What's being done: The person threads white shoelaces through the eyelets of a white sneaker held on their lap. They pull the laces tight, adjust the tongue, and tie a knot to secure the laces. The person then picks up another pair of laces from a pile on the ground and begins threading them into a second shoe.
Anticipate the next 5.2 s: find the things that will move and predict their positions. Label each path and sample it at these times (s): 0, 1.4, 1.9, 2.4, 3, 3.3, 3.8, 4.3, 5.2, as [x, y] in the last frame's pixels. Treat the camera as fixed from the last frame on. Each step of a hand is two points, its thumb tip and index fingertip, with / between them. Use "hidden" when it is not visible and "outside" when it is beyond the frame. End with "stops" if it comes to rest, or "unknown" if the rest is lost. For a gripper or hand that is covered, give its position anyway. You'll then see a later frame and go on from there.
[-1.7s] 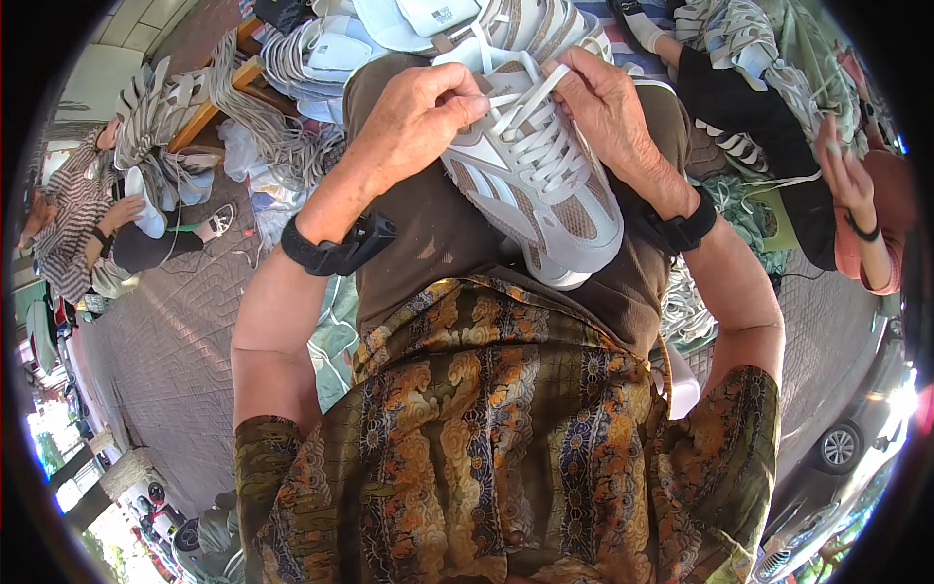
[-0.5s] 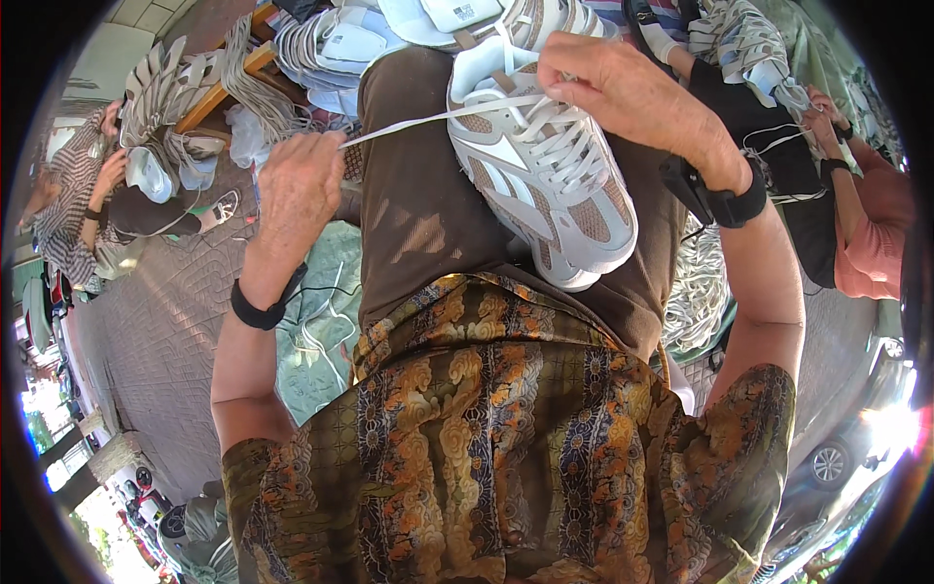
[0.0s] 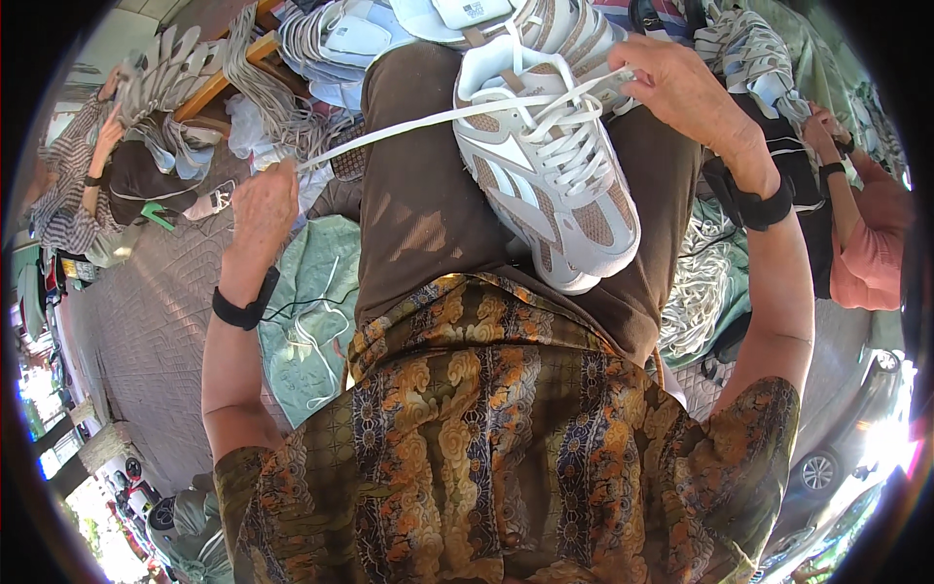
white shoelace: [555, 124] [556, 134] [559, 134] [561, 136] [558, 136] [558, 138] [564, 130] [572, 147] [554, 158]
left hand: [293, 176]/[285, 180] [462, 94]/[472, 84] [482, 103]/[487, 97] [459, 99]/[478, 90] [486, 126]/[503, 116] [509, 126]/[527, 107] [511, 133]/[500, 125] [529, 128]/[521, 118] [517, 151]/[528, 136]
right hand: [627, 73]/[621, 60] [605, 72]/[596, 60] [590, 85]/[593, 85] [593, 80]/[589, 75] [597, 83]/[590, 80] [594, 82]/[581, 74] [593, 65]/[588, 53] [561, 109]/[540, 97] [560, 73]/[562, 68]

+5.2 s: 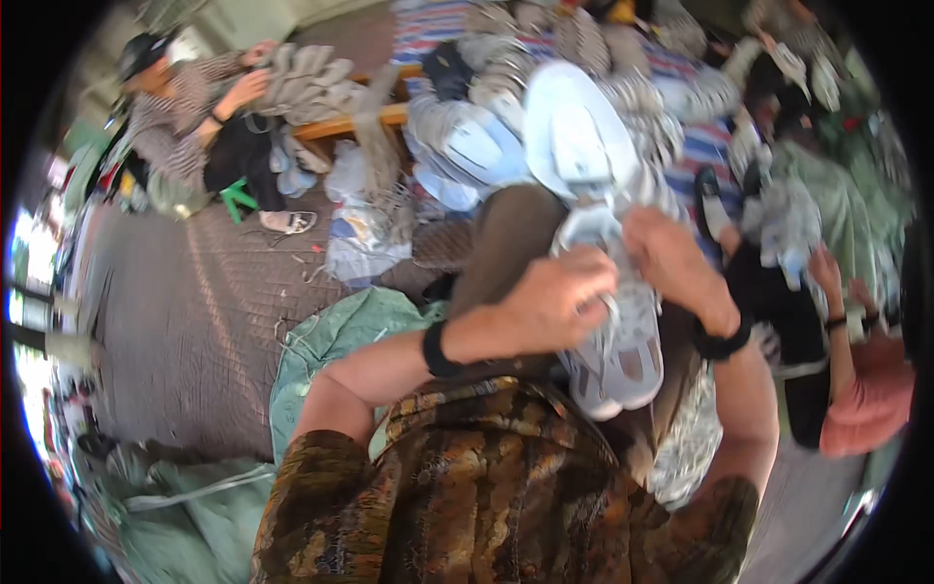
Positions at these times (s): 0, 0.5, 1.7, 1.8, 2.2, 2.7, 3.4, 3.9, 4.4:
white shoelace: [613, 310] [620, 288] [631, 287] [633, 287] [625, 289] [622, 285] [626, 283] [617, 273] [615, 276]
left hand: [591, 299]/[602, 290] [582, 302]/[585, 290] [585, 320]/[604, 319] [586, 314]/[605, 313] [581, 289]/[603, 281] [618, 246]/[621, 246] [616, 243]/[613, 244] [488, 256]/[480, 254] [400, 287]/[397, 289]
right hand: [633, 243]/[636, 240] [714, 207]/[714, 203] [641, 237]/[648, 237] [654, 236]/[663, 235] [693, 207]/[692, 193] [647, 254]/[644, 243] [679, 229]/[665, 235] [696, 216]/[668, 221] [649, 241]/[640, 227]

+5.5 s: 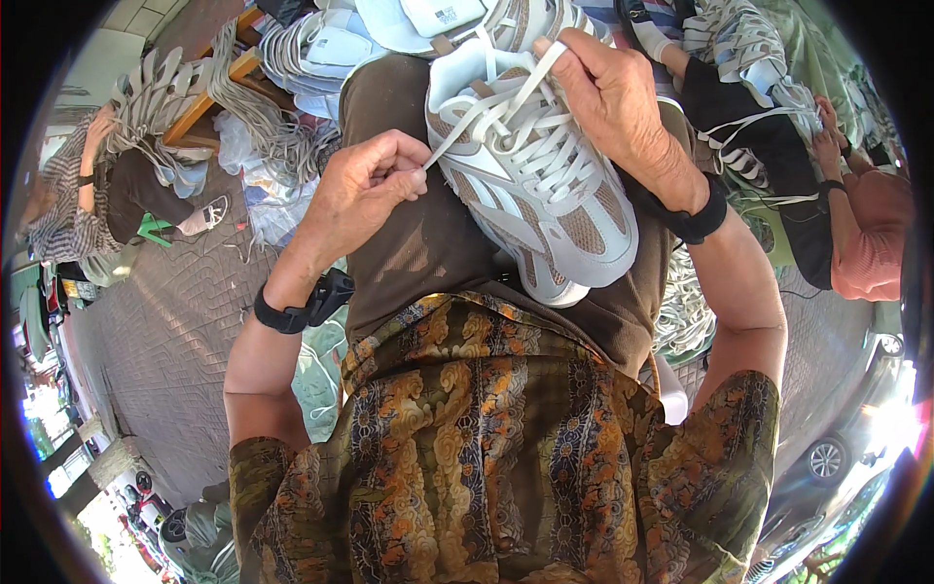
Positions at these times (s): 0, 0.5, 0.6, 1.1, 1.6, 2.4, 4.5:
left hand: [423, 174]/[429, 167] [388, 164]/[392, 172] [387, 162]/[390, 171] [488, 186]/[512, 150] [506, 144]/[503, 148] [504, 147]/[506, 118] [493, 104]/[518, 89]
right hand: [543, 55]/[556, 56] [582, 95]/[583, 113] [579, 88]/[577, 104] [575, 66]/[550, 70] [592, 55]/[607, 85] [606, 57]/[620, 79] [593, 100]/[571, 84]

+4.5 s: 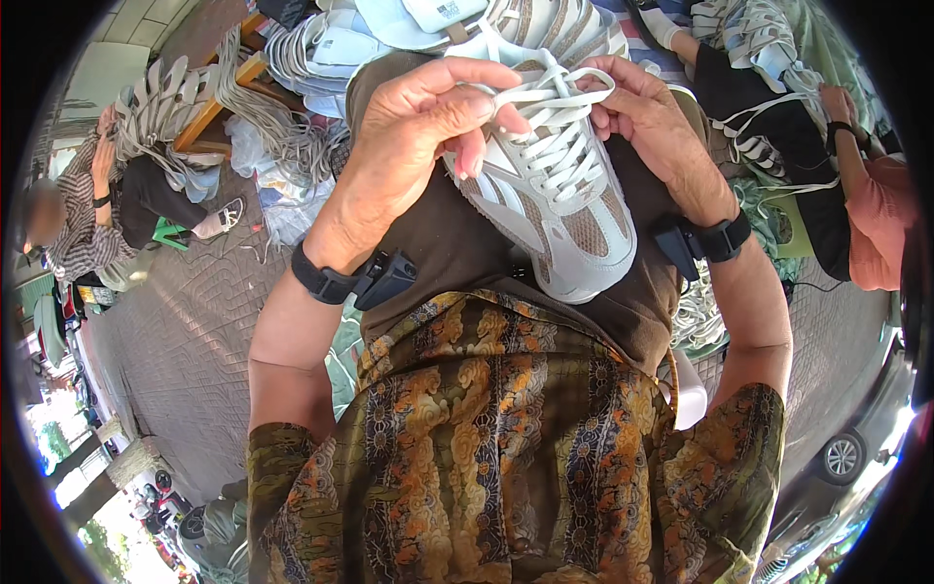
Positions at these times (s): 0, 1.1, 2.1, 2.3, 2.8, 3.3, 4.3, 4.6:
white and tan sneaker upper: [546, 178] [544, 166] [533, 173] [530, 165] [517, 166] [534, 163] stops
left hand: [490, 100]/[516, 83] [467, 125]/[457, 119] [427, 143]/[426, 134] [407, 148]/[401, 143] [398, 157]/[399, 142] [480, 157]/[496, 120] [478, 128]/[474, 124] [480, 121]/[477, 112]
right hand: [597, 90]/[574, 75] [583, 78]/[573, 79] [615, 93]/[595, 71] [599, 74]/[592, 84] [588, 83]/[576, 71] [623, 52]/[606, 39] [547, 69]/[557, 60] [546, 68]/[553, 62]

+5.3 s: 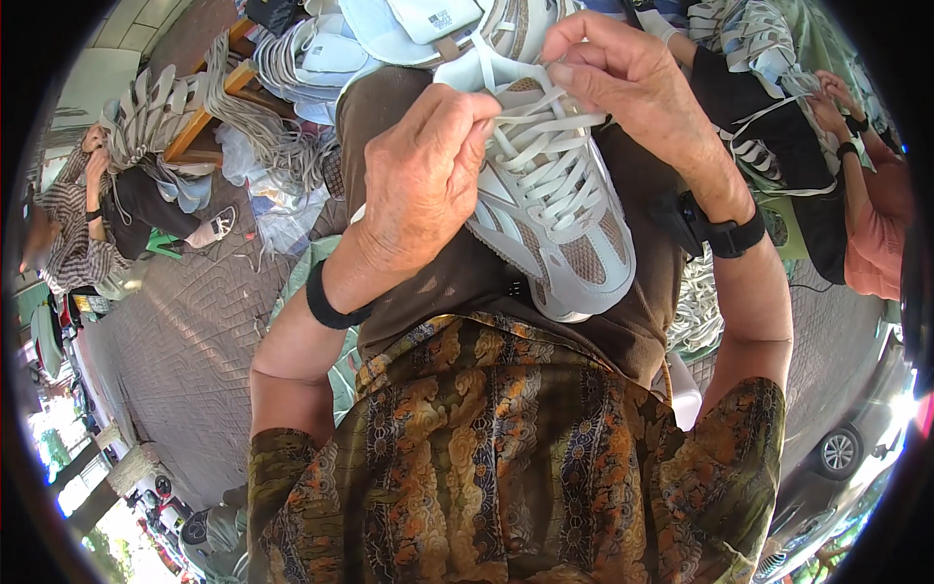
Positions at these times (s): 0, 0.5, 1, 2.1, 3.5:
white and tan sneaker upper: [549, 190] [560, 192] [554, 193] [525, 187] [521, 225]
white shoelace: [549, 152] [572, 156] [555, 150] [338, 134] [338, 134]
strung stack of sneaker uppers: [489, 26] [489, 26] [489, 26] [489, 26] [529, 22]
left hand: [490, 124]/[489, 108] [520, 140]/[530, 128] [507, 139]/[515, 110] [411, 95]/[412, 69] [395, 46]/[412, 27]
right hand: [554, 74]/[549, 68] [628, 65]/[609, 58] [621, 0]/outside [636, 228]/[614, 180] [609, 184]/[570, 115]

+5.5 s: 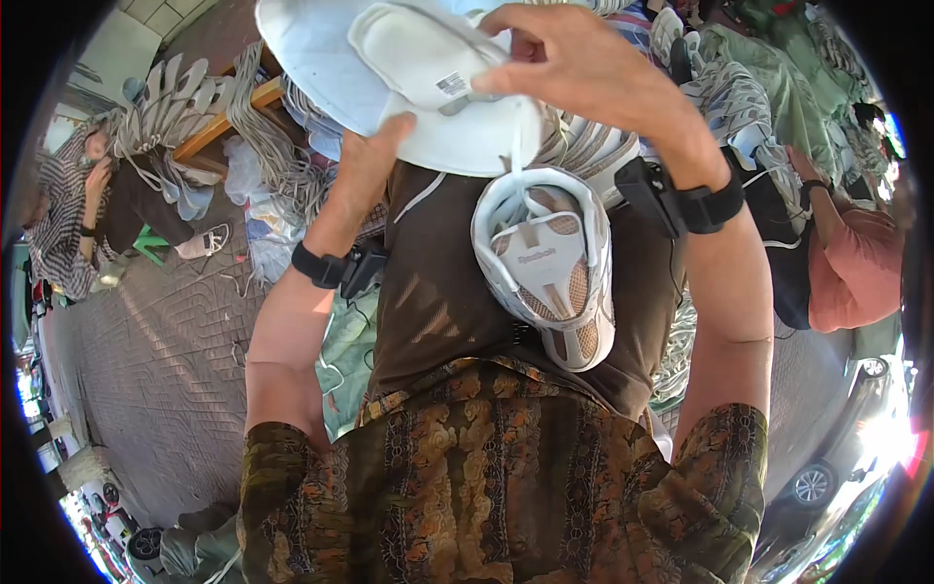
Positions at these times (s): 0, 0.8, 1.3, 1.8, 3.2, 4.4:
white and tan sneaker upper: [409, 76] [479, 77] [464, 75] [465, 82] [496, 83] [496, 83]
white and tan sneaker upper: [549, 263] [549, 263] [549, 263] [549, 263] [541, 261] [519, 235]
strung stack of sneaker uppers: [581, 146] [592, 161] [580, 152] [579, 128] stops
left hand: [416, 116]/[409, 90] [443, 94]/[448, 87] [426, 95]/[423, 88] [423, 103]/[414, 87] [469, 194]/[461, 168] [400, 235]/[406, 220]
right hand: [495, 63]/[514, 44] [570, 100]/[564, 67] [566, 94]/[569, 73] [595, 171]/[593, 155] [616, 233]/[577, 222] [656, 350]/[651, 349]

